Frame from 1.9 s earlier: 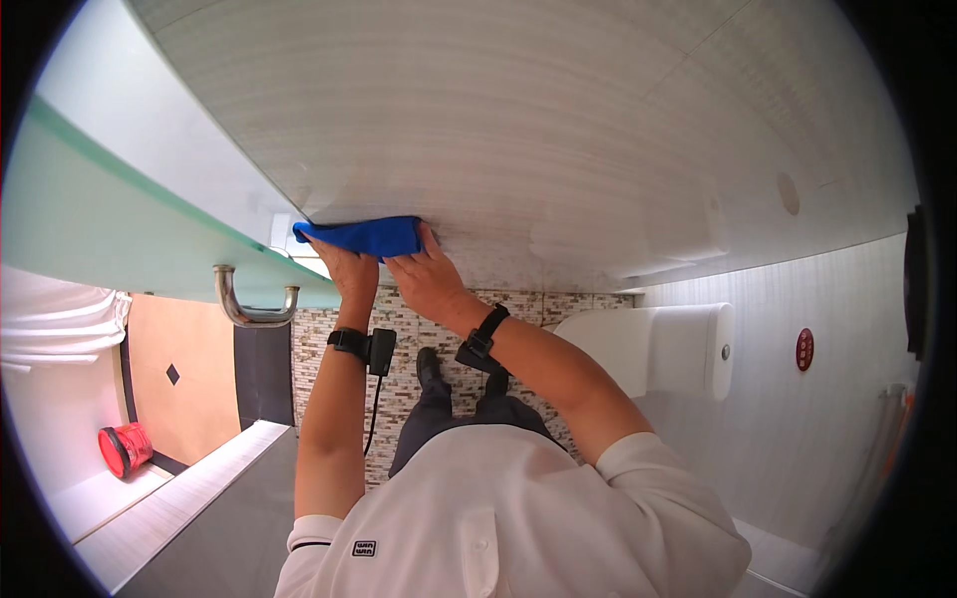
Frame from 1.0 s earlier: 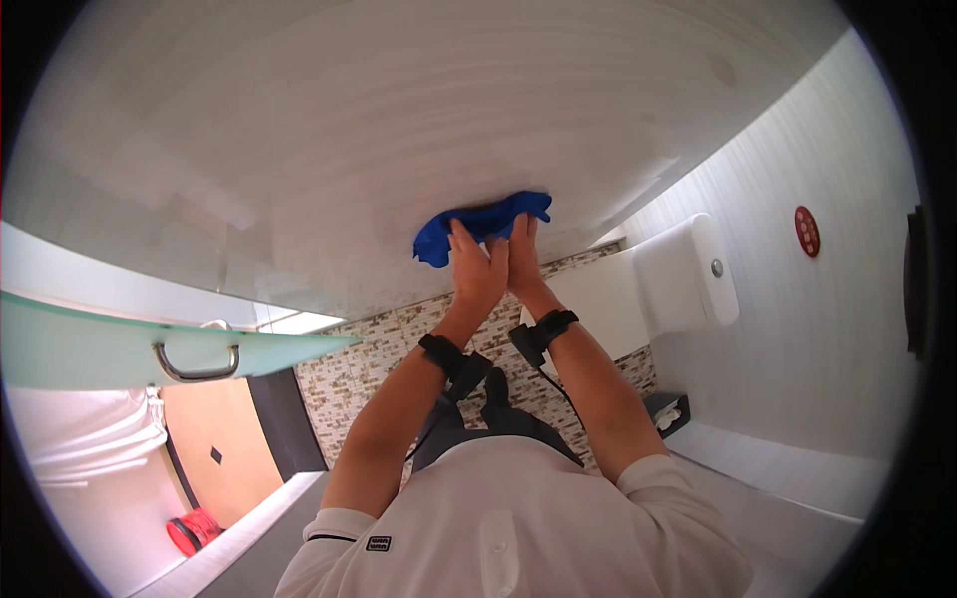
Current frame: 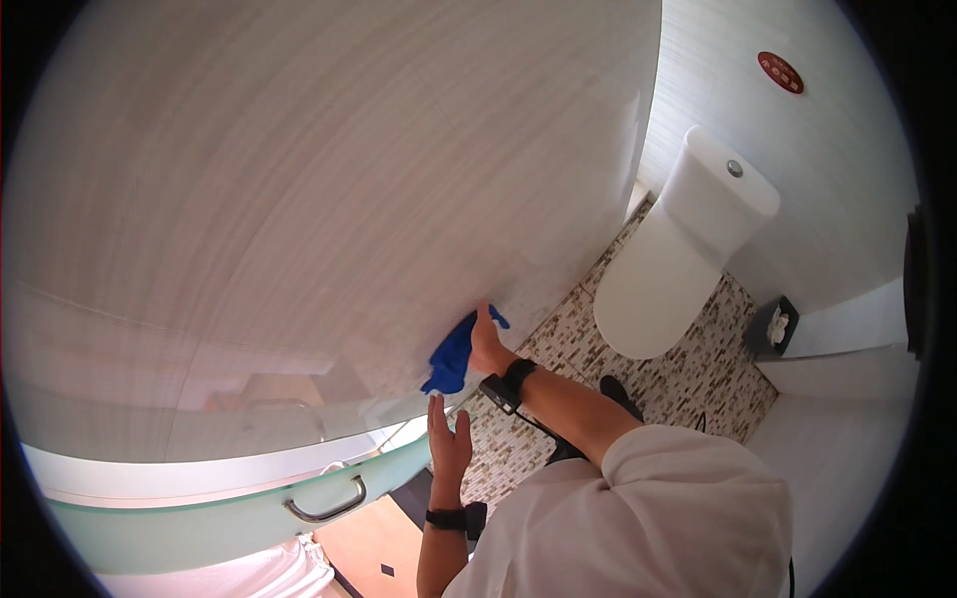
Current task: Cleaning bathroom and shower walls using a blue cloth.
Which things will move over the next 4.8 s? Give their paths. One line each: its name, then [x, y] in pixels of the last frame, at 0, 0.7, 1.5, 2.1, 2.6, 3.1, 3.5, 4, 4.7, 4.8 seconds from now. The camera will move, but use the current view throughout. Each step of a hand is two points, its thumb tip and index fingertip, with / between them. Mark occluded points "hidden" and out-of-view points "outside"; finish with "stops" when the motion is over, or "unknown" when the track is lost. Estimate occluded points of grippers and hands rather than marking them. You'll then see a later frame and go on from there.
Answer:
blue cleaning cloth: [456, 350] [529, 223] [619, 226] [588, 223] [615, 203] [593, 249] [529, 319] [461, 358] [402, 346] [399, 350]
left hand: [464, 414]/[439, 397] [534, 299]/[502, 267] [626, 231]/[620, 229] [582, 245]/[577, 240] [572, 332]/[566, 328] [573, 357]/[568, 355] [530, 434]/[526, 429] [515, 493]/[511, 487] [530, 452]/[526, 445] [533, 452]/[529, 445]
right hand: [483, 298]/[469, 308] [543, 215]/[542, 193] [634, 213]/[631, 215] [603, 207]/[590, 216] [632, 183]/[619, 192] [611, 221]/[593, 227] [552, 287]/[535, 297] [490, 321]/[470, 324] [417, 371]/[392, 368] [415, 373]/[390, 373]

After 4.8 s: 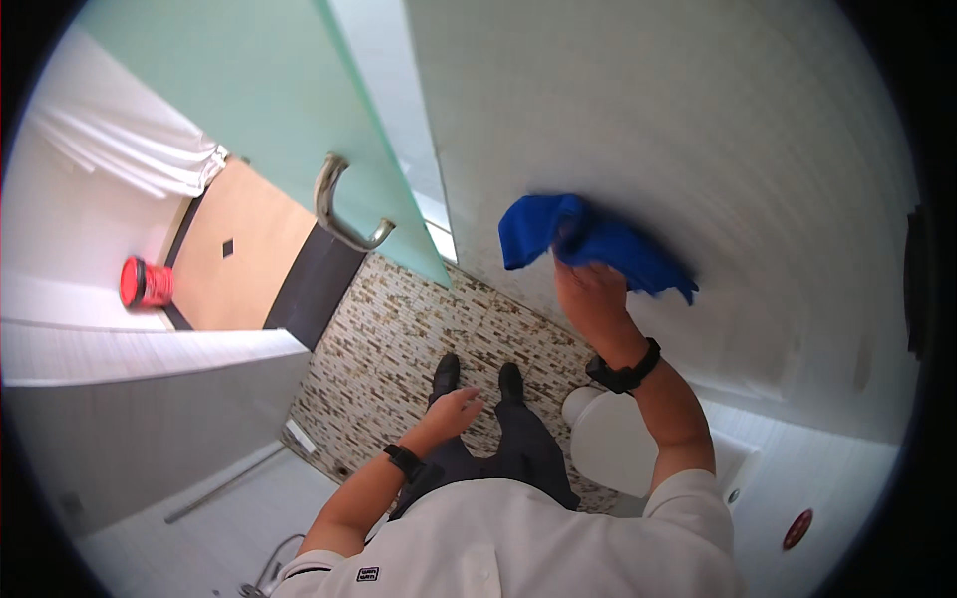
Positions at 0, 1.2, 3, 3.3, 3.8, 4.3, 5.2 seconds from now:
blue cleaning cloth: [592, 242] [532, 288] [661, 180] [864, 229] [583, 212] [521, 253] [255, 363]
left hand: [481, 403]/[479, 391] [494, 427]/[487, 420] [357, 284]/[330, 258] [359, 192]/[343, 178] [394, 317]/[390, 325] [403, 485]/[404, 489] [238, 381]/[251, 365]
right hand: [564, 266]/[559, 237] [536, 300]/[536, 294] [650, 225]/[656, 193] [782, 166]/[828, 153] [579, 215]/[557, 186] [500, 259]/[503, 253] [248, 331]/[242, 339]

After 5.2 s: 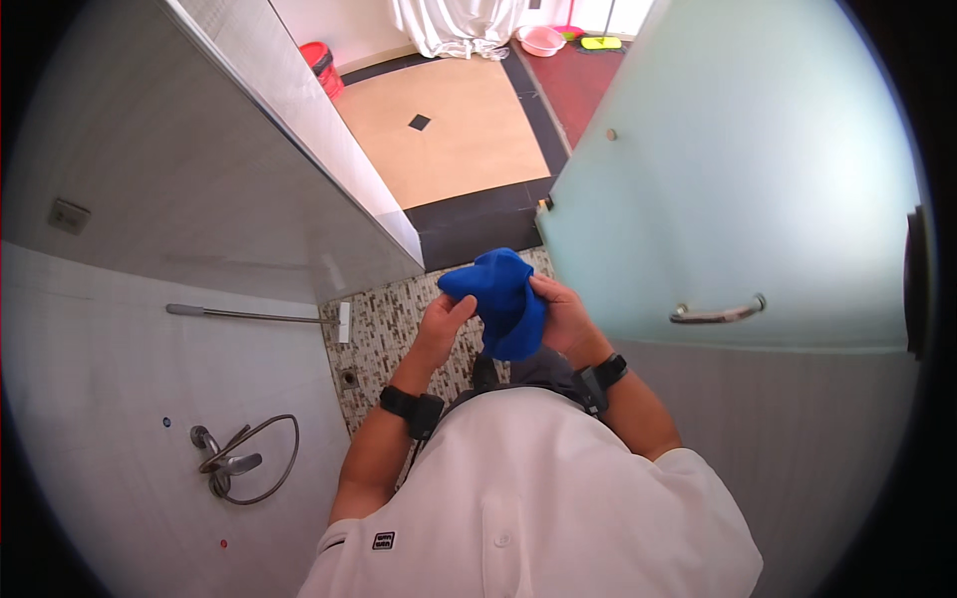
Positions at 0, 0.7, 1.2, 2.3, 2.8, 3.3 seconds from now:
blue cleaning cloth: [501, 299] [390, 166] [325, 135] hidden hidden hidden
left hand: [465, 296]/[478, 289] [257, 112]/[243, 85] [185, 87]/[190, 72] [202, 86]/[199, 81] [215, 76]/[220, 62] [197, 47]/[185, 6]
right hand: [531, 276]/[509, 270] [390, 154]/[380, 159] [299, 169]/[296, 155] unknown

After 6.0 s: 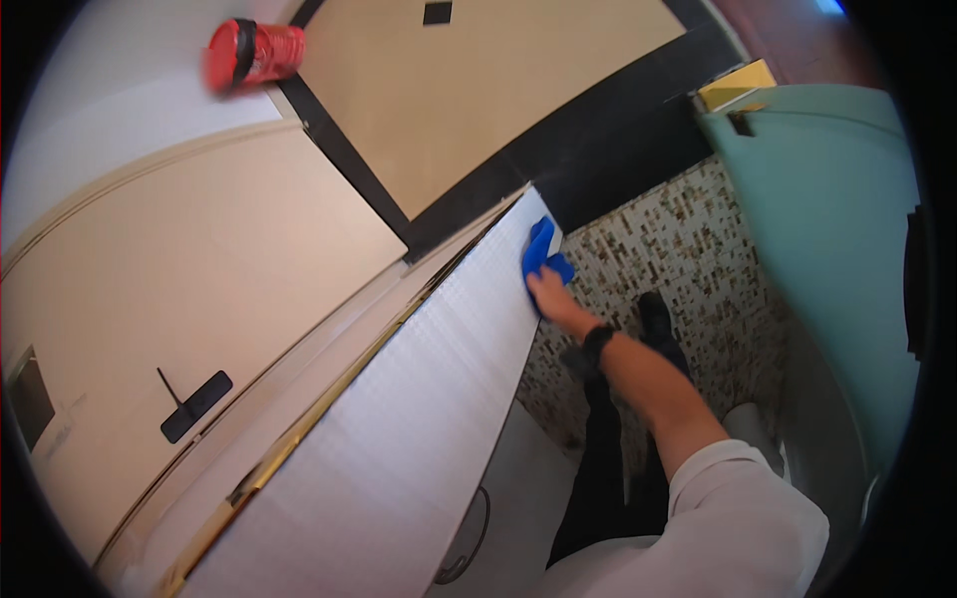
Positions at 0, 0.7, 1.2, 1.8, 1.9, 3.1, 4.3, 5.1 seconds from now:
blue cleaning cloth: [543, 259] [167, 531] hidden hidden hidden outside hidden hidden
right hand: [527, 275]/[532, 272] [229, 576]/[190, 511] unknown

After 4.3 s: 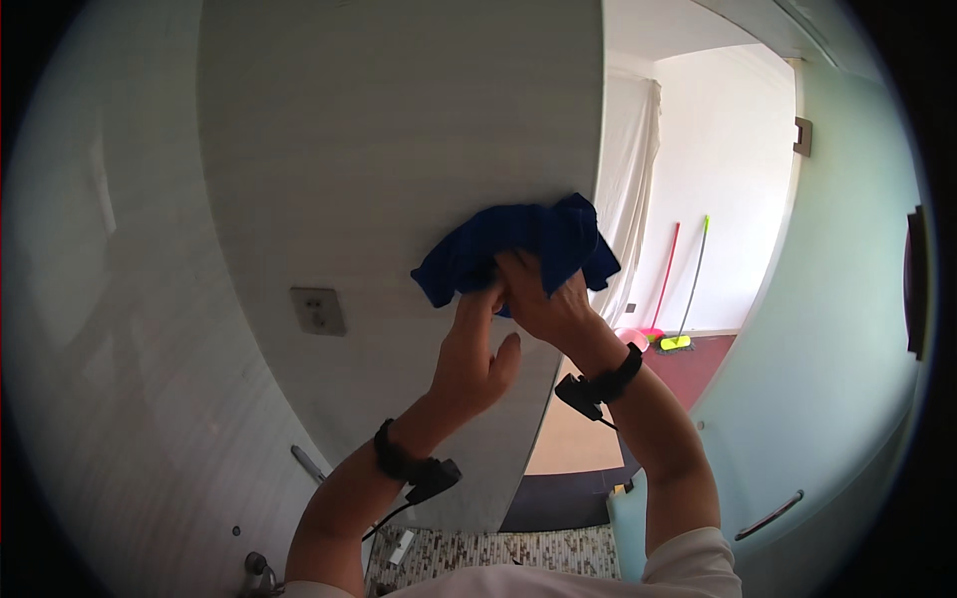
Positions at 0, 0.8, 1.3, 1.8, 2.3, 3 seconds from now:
blue cleaning cloth: [516, 250] [474, 133] [448, 235] [276, 171] [290, 337] [400, 306]
left hand: [511, 338]/[506, 284] [455, 176]/[442, 124] [424, 263]/[425, 220] [258, 199]/[255, 167] [289, 355]/[270, 329] [388, 328]/[376, 298]
right hand: [497, 270]/[498, 248] [458, 167]/[471, 144] [452, 287]/[448, 271] [274, 212]/[277, 186] [290, 353]/[281, 332] [408, 343]/[408, 320]

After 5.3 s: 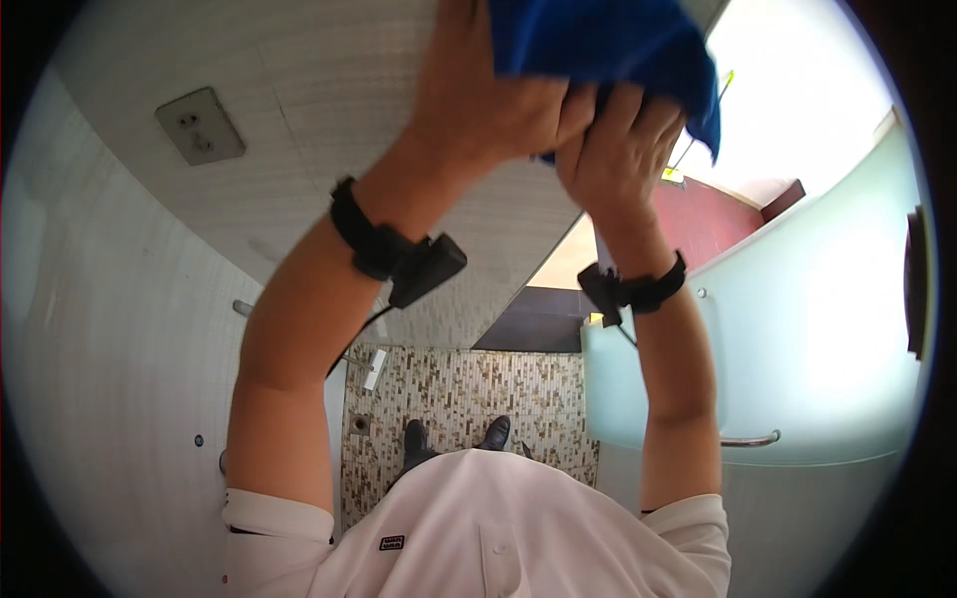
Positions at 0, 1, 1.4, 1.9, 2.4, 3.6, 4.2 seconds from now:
blue cleaning cloth: [601, 52] [412, 175] [361, 244] [268, 196] [275, 238] [320, 238] [365, 287]
left hand: [600, 74]/[611, 5] [406, 200]/[386, 161] [358, 253]/[344, 231] [253, 187]/[209, 161] [257, 250]/[233, 223] [321, 233]/[326, 230] [355, 270]/[361, 268]
right hand: [563, 98]/[611, 58] [422, 221]/[421, 187] [404, 267]/[391, 249] [314, 245]/[296, 217] [302, 269]/[288, 258] [353, 271]/[337, 245] [388, 306]/[371, 289]

